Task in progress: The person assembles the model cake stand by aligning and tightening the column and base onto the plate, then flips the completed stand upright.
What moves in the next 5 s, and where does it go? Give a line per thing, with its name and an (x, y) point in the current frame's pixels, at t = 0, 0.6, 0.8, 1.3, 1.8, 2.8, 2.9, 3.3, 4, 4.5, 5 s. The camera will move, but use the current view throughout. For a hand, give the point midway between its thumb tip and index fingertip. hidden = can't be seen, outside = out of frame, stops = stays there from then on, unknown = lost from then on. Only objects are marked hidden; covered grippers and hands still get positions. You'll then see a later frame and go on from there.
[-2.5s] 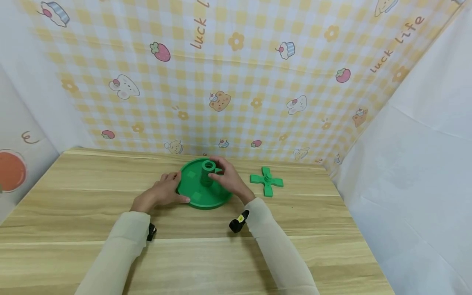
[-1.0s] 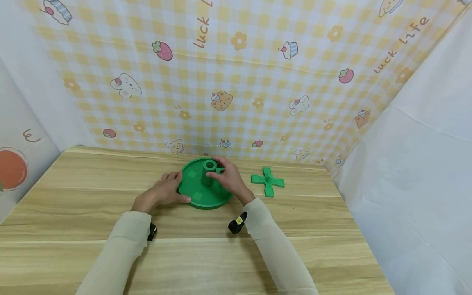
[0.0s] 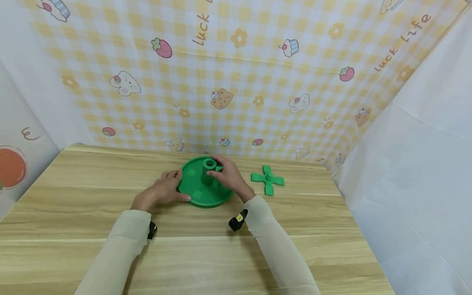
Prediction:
right hand: (205, 164) (204, 167) (204, 168) (205, 164) (204, 164) (206, 165) (209, 165) (232, 160) (269, 167) (277, 180) (275, 183)

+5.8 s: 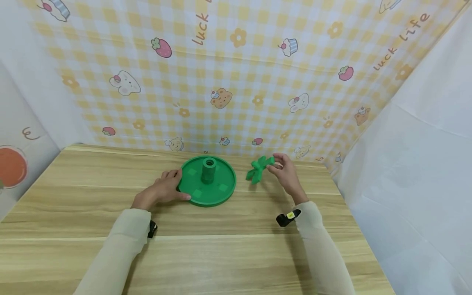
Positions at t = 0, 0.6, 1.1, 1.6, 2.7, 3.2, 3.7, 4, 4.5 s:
green cross-shaped base: (259, 168) (244, 160) (229, 159) (222, 158) (211, 155) (210, 154) (207, 155) stops
right hand: (267, 161) (254, 152) (238, 149) (226, 147) (207, 153) (205, 152) (201, 154) (201, 155) (197, 160)

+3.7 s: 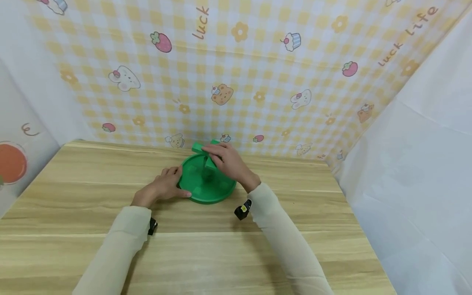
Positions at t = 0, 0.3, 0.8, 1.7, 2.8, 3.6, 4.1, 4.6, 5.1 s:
right hand: (202, 151) (201, 153) (198, 158) (219, 155) (216, 159) (222, 154) (218, 160) (219, 159) (225, 150)

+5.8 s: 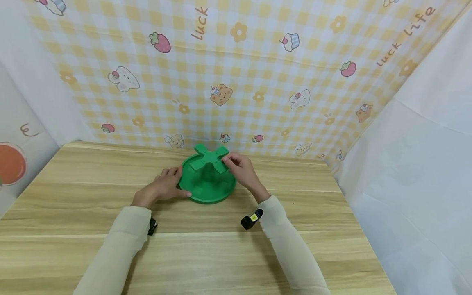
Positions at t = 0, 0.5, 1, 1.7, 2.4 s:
right hand: (220, 160) (228, 150) (222, 157) (216, 164) (214, 167)

